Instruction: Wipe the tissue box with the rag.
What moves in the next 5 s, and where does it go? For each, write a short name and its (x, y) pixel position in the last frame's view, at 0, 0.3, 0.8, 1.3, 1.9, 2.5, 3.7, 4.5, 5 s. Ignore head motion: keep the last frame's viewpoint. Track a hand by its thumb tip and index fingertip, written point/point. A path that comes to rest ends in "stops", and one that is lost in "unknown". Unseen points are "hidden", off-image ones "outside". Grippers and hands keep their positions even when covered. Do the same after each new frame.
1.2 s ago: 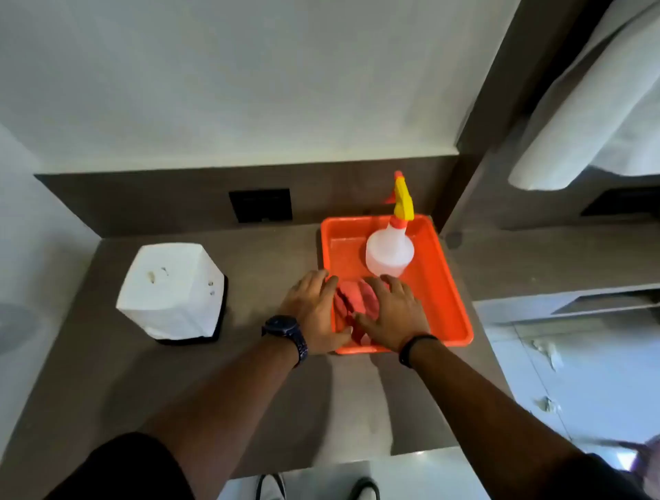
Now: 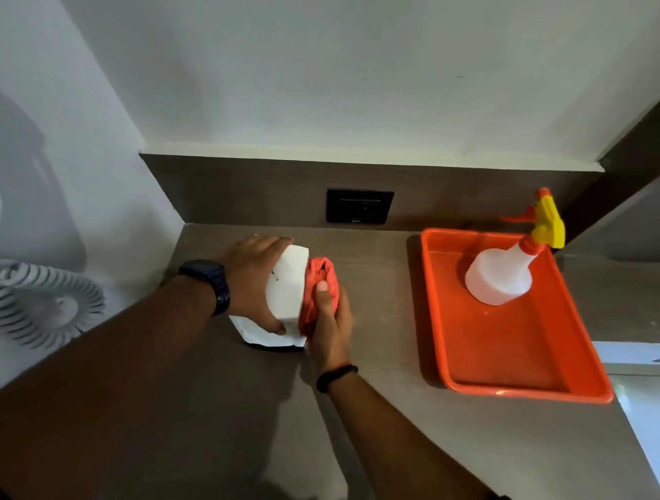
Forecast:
pinkish-red rag: (319, 289) (321, 281) (321, 290) (320, 296) (312, 260) (323, 275) (267, 264) (283, 256) (378, 258)
white tissue box with black base: (274, 297) (273, 297) (273, 298) (273, 299) (270, 299) (273, 299) (258, 303) (267, 300) (296, 296)
left hand: (286, 332)/(290, 239) (286, 331)/(288, 239) (287, 330)/(290, 239) (291, 328)/(290, 239) (288, 327)/(294, 244) (288, 329)/(288, 238) (273, 324)/(239, 209) (281, 322)/(251, 213) (326, 321)/(304, 220)
right hand: (314, 281)/(316, 273) (314, 271)/(317, 266) (315, 279)/(312, 276) (312, 285)/(315, 281) (307, 252)/(307, 251) (317, 265)/(315, 266) (255, 281)/(258, 253) (278, 267)/(279, 243) (377, 248)/(378, 240)

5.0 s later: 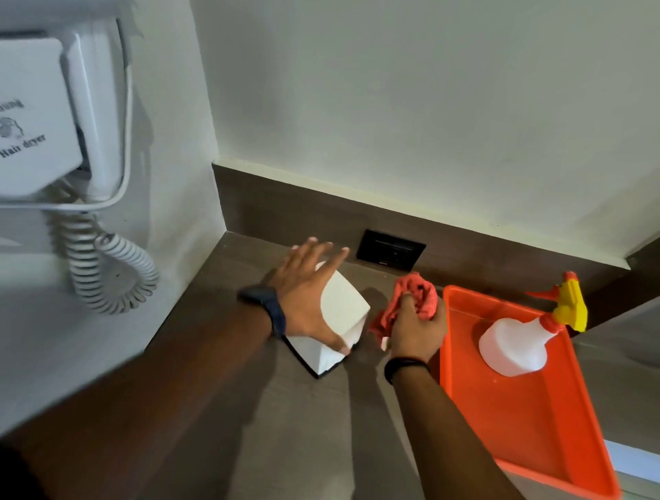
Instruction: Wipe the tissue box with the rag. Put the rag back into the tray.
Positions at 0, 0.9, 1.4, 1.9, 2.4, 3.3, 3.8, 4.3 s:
pinkish-red rag: (406, 302) (364, 319) (362, 309) (363, 311) (357, 319) (356, 308) (469, 342) (468, 395)
white tissue box with black base: (326, 320) (313, 325) (310, 326) (313, 326) (310, 326) (309, 327) (313, 327) (310, 322)
left hand: (348, 350)/(345, 252) (331, 366)/(345, 277) (330, 368)/(343, 279) (330, 367)/(342, 278) (332, 368)/(341, 276) (332, 369)/(338, 276) (370, 371)/(359, 269) (470, 441)/(464, 344)
right hand: (407, 293)/(411, 286) (361, 308)/(360, 303) (369, 293)/(360, 293) (368, 300)/(360, 297) (362, 309)/(348, 306) (362, 295)/(355, 293) (487, 325)/(474, 317) (459, 383)/(468, 372)

